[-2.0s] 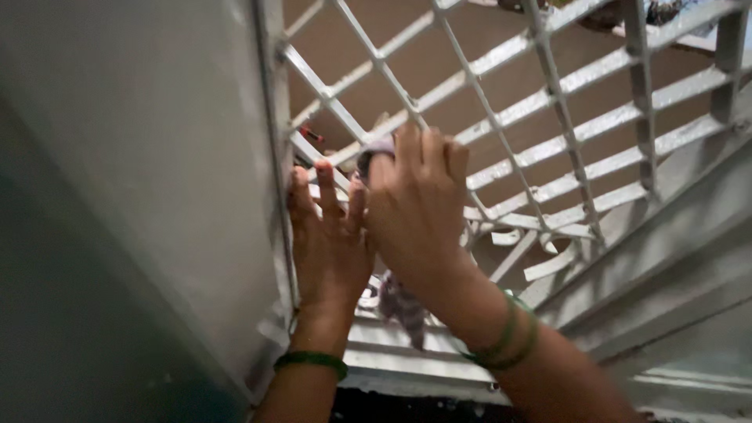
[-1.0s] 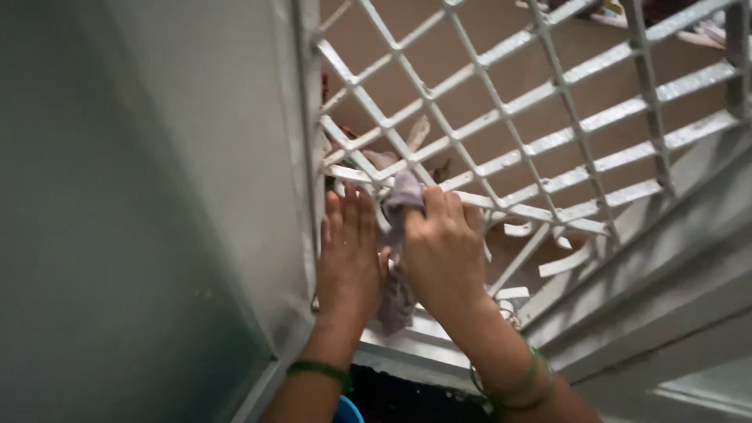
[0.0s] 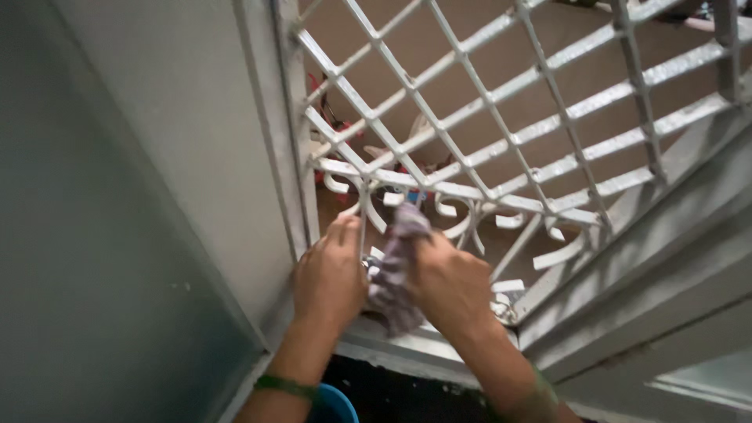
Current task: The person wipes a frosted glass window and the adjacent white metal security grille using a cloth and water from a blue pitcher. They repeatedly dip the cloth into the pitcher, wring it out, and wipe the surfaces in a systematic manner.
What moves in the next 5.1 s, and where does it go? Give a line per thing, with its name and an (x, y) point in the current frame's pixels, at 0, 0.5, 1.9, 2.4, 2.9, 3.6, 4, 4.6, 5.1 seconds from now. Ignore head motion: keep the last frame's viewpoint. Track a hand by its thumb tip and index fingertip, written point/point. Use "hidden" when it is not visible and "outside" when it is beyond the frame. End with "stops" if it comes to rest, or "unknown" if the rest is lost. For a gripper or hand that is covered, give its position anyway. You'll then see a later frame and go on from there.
purple striped cloth: (399, 264) (402, 217) (570, 265) (617, 258) (569, 290) (657, 283) outside (692, 216) outside
left hand: (357, 259)/(354, 214) (391, 253)/(385, 218) (533, 285)/(548, 249) (574, 291)/(611, 248) (563, 291)/(579, 256) (618, 277)/(661, 243) outside (649, 143)/(677, 110) outside
right hand: (396, 258)/(414, 241) (396, 247)/(410, 227) (529, 304)/(547, 278) (579, 306)/(596, 278) (635, 405)/(624, 378) (739, 396)/(724, 363) outside (700, 194)/outside (708, 1)/outside

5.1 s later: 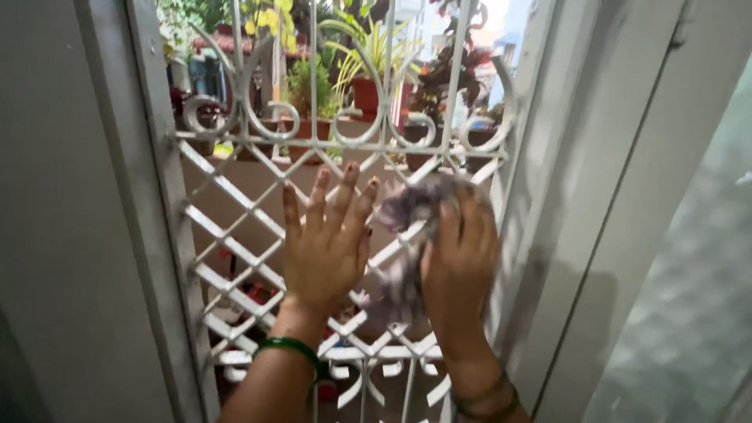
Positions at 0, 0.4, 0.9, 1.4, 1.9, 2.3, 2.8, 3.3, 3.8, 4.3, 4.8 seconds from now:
purple striped cloth: (414, 235) (514, 226) (541, 235) (502, 119) (417, 229) (324, 200) (382, 205) (393, 239) (326, 258) (292, 221) (390, 296)
left hand: (363, 223)/(374, 178) (357, 220)/(373, 180) (360, 221)/(369, 187) (359, 228)/(367, 193) (317, 224)/(313, 174) (310, 232)/(307, 199) (300, 243)/(302, 191) (313, 263)/(290, 212) (312, 292)/(295, 252) (309, 302)/(294, 267) (283, 321)/(288, 279)
right hand: (438, 233)/(450, 199) (524, 179)/(518, 156) (521, 160)/(512, 153) (508, 110)/(520, 59) (427, 196)/(444, 135) (277, 186)/(260, 161) (385, 199)/(368, 177) (406, 238)/(386, 210) (324, 266)/(312, 248) (249, 256)/(245, 243) (385, 322)/(383, 300)

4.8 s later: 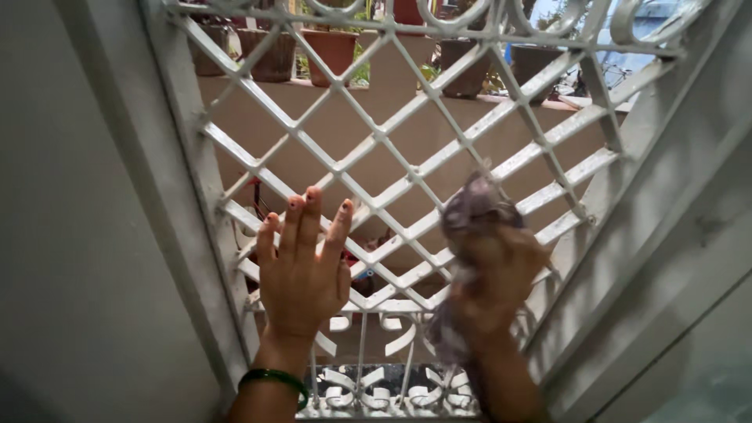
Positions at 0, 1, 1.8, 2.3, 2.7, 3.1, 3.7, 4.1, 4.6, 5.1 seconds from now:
purple striped cloth: (472, 235) (412, 279) (334, 165) (341, 199) (344, 196) (286, 298) (370, 407) outside outside outside
left hand: (338, 251)/(345, 205) (323, 267)/(329, 214) (310, 267)/(312, 235) (311, 271)/(314, 233) (313, 270)/(310, 221) outside/(279, 384) outside outside outside outside
right hand: (462, 263)/(465, 239) (411, 276)/(402, 263) (293, 147)/(276, 95) (296, 154)/(292, 128) (283, 146)/(278, 129) (257, 205)/(237, 174) (367, 412)/(352, 396) (347, 412)/(344, 382) outside outside

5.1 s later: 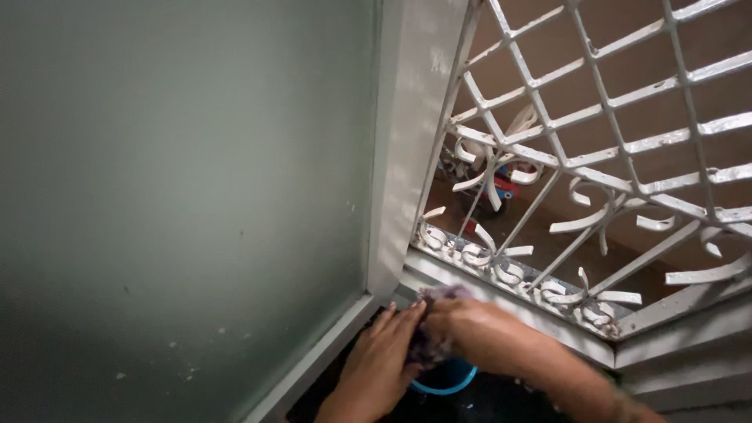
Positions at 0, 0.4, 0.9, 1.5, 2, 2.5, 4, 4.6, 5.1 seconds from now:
purple striped cloth: (432, 323) (441, 317) (433, 344) (453, 333) (445, 329) (425, 320) (437, 334) (445, 339) (439, 343)
left hand: (415, 369)/(418, 305) (410, 355)/(413, 311) (450, 381)/(421, 286) (427, 331)/(463, 303) (412, 325)/(442, 305) (423, 363)/(415, 279) (429, 373)/(423, 307) (435, 324)/(431, 321) (428, 372)/(430, 361)
right hand: (447, 345)/(431, 336) (438, 362)/(428, 351) (460, 346)/(450, 326) (475, 290)/(453, 299) (454, 311)/(426, 302) (422, 355)/(410, 330) (440, 357)/(430, 326) (449, 359)/(451, 346) (444, 343)/(449, 327)

